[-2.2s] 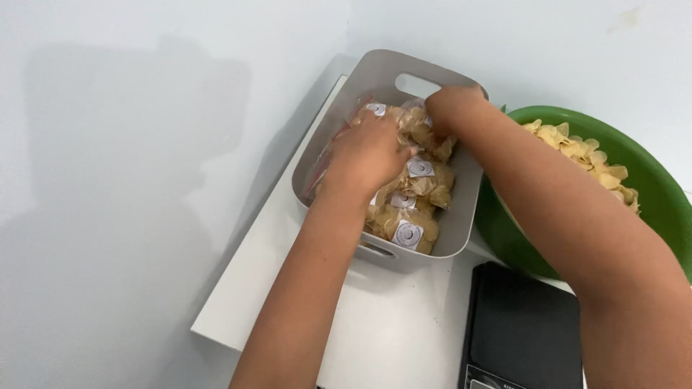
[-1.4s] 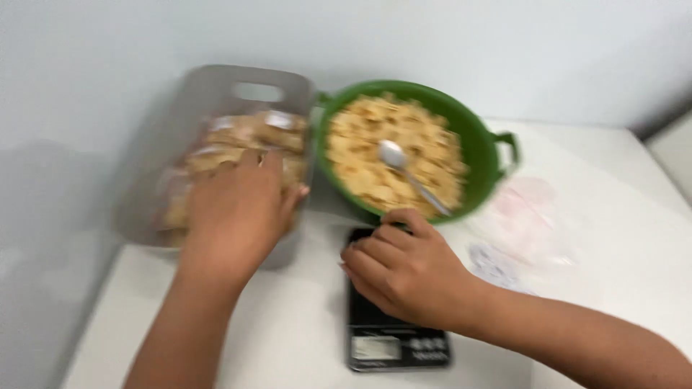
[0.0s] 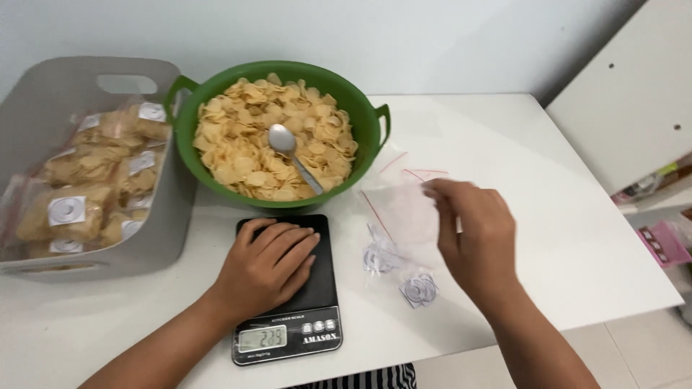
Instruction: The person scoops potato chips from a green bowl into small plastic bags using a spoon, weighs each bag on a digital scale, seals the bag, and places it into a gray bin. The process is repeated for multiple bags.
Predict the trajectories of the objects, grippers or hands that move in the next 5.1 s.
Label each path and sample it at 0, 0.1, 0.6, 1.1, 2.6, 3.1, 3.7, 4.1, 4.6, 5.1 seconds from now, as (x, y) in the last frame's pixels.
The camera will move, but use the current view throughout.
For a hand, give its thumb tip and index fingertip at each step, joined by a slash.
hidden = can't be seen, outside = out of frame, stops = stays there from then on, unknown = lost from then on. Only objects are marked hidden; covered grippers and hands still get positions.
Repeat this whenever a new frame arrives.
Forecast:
clear zip bag with red seal: (404, 219) (398, 211) (288, 201) (279, 239) (282, 244) (283, 233) (254, 234) (238, 127) (276, 116) (289, 110)
metal spoon: (295, 160) (295, 160) (295, 160) (295, 160) (295, 160) (295, 160) (295, 160) (300, 155) (321, 113) (328, 91)
left hand: (312, 254)/(318, 238) (320, 270)/(319, 234) (267, 221)/(272, 214) (283, 254)/(265, 261) (292, 274)/(267, 218) (301, 249)/(272, 203) (281, 238)/(254, 209) (265, 158)/(243, 96) (280, 139)/(271, 96) (292, 127)/(280, 79)
right hand: (443, 195)/(430, 190) (435, 178)/(423, 175) (318, 165)/(320, 145) (261, 284)/(276, 248) (293, 228)/(282, 218) (304, 222)/(288, 219) (288, 221)/(296, 194) (313, 181)/(312, 161) (335, 82)/(322, 101) (343, 77)/(336, 84)

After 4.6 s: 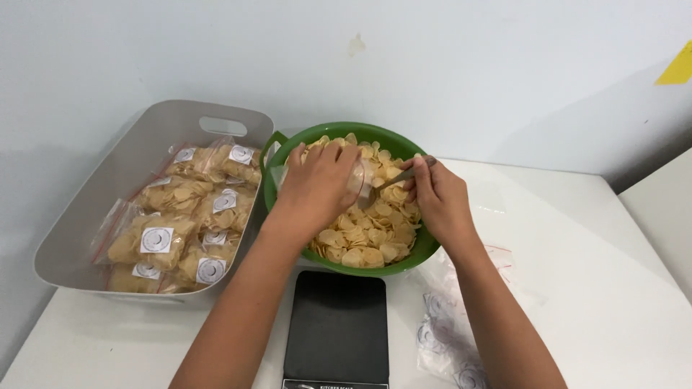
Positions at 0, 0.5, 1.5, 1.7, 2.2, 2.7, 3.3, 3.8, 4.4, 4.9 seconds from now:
clear zip bag with red seal: (351, 176) (366, 174) (349, 157) (346, 154) (344, 153) (357, 165) (357, 162) (358, 163) (354, 156) (347, 152)
metal spoon: (395, 179) (405, 162) (385, 184) (386, 179) (425, 157) (418, 161) (445, 168) (417, 173) (382, 185) (395, 168)
left hand: (353, 199)/(352, 159) (366, 189)/(367, 148) (368, 172)/(339, 131) (369, 166)/(335, 126) (369, 167)/(335, 127) (384, 192)/(361, 137) (373, 184)/(357, 134) (375, 183)/(357, 136) (376, 173)/(351, 131) (372, 164)/(341, 127)
right hand: (420, 158)/(401, 171) (430, 156)/(418, 159) (418, 166)/(396, 174) (422, 163)/(398, 170) (483, 147)/(458, 151) (470, 146)/(441, 152) (464, 145)/(452, 158) (453, 152)/(431, 168) (413, 170)/(392, 177) (443, 157)/(417, 161)

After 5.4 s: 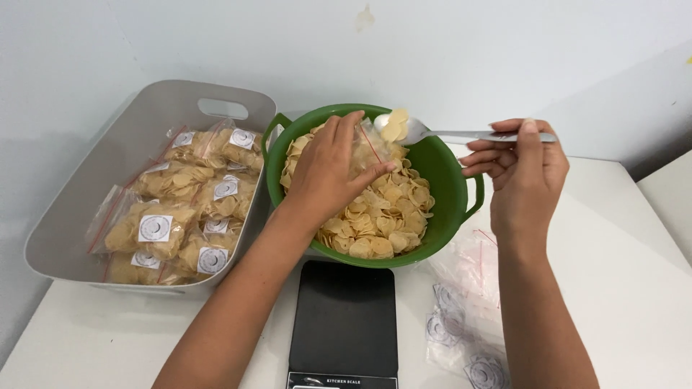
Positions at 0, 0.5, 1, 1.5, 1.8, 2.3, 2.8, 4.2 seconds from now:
metal spoon: (460, 134) (468, 157) (438, 176) (430, 174) (400, 177) (404, 158) (461, 133) (397, 173)
left hand: (393, 167)/(362, 115) (392, 168)/(364, 112) (389, 167)/(366, 113) (389, 167)/(368, 114) (389, 165)/(366, 112) (382, 153)/(355, 110) stops
right hand: (533, 125)/(498, 130) (532, 128)/(493, 142) (464, 139)/(448, 166) (476, 136)/(447, 160) (429, 153)/(404, 170) (458, 144)/(426, 150) (532, 125)/(498, 131) (435, 152)/(408, 164)

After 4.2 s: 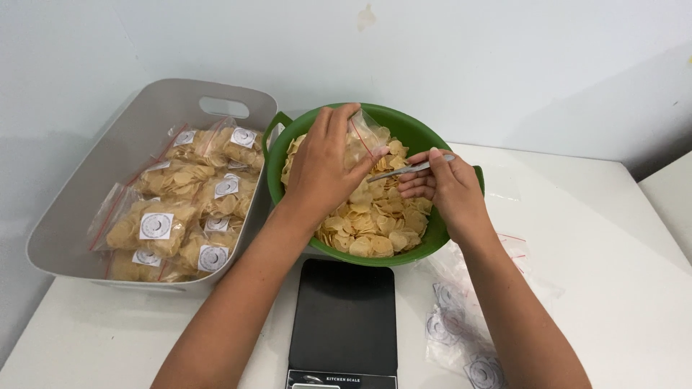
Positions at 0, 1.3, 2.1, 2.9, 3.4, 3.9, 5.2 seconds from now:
metal spoon: (398, 172) (458, 139) (396, 173) (426, 147) (442, 138) (423, 155) (434, 146)
right hand: (437, 150)/(409, 163) (521, 133)/(484, 133) (434, 151)/(406, 164) (489, 134)/(456, 141) (513, 132)/(480, 136) (449, 139)/(430, 149) (494, 136)/(462, 138)

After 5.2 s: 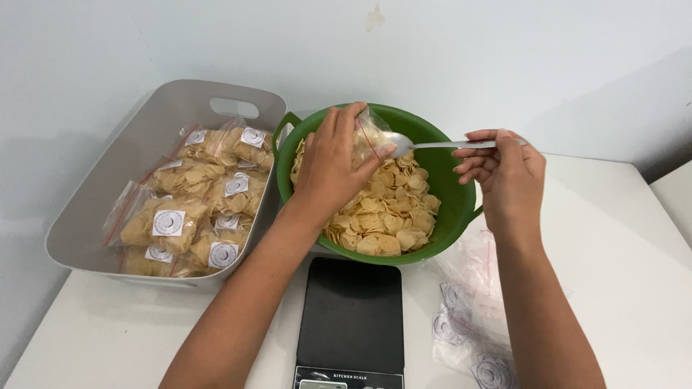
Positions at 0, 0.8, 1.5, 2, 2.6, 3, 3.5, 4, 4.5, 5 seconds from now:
metal spoon: (441, 145) (467, 135) (409, 173) (438, 144) (453, 134) (468, 129) (423, 167) (417, 169) (431, 147) (446, 138)
left hand: (390, 150)/(364, 104) (392, 158)/(370, 104) (392, 155)/(370, 104) (389, 155)/(369, 103) (395, 151)/(369, 109) (393, 148)/(368, 107) (387, 153)/(365, 103) (387, 144)/(363, 98) (384, 137)/(352, 99) (381, 141)/(355, 101)
right hand: (502, 135)/(469, 137) (535, 136)/(493, 134) (445, 157)/(417, 165) (498, 134)/(464, 137) (519, 126)/(482, 137) (538, 132)/(503, 131) (452, 148)/(430, 163) (451, 153)/(424, 161) (490, 138)/(458, 140) (509, 130)/(477, 131)

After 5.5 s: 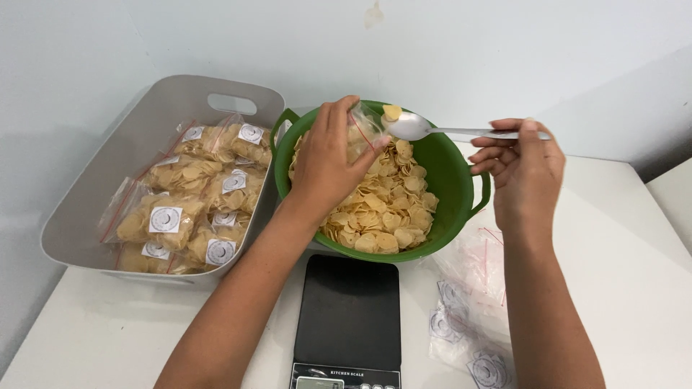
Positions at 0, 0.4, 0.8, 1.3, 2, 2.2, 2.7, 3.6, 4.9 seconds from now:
metal spoon: (460, 132) (447, 135) (466, 129) (404, 171) (423, 149) (429, 144) (429, 142) (411, 162) (413, 160)
left hand: (380, 146)/(358, 99) (388, 154)/(366, 103) (390, 139)/(359, 92) (379, 123)/(335, 72) (386, 133)/(348, 91) (385, 135)/(351, 91) (384, 151)/(353, 98) (384, 137)/(349, 90) (383, 133)/(346, 90)
right hand: (534, 124)/(498, 126) (522, 129)/(485, 132) (527, 127)/(493, 128) (438, 158)/(412, 163) (472, 144)/(442, 145) (488, 144)/(456, 143) (496, 160)/(465, 154) (440, 152)/(420, 156) (450, 149)/(425, 155)

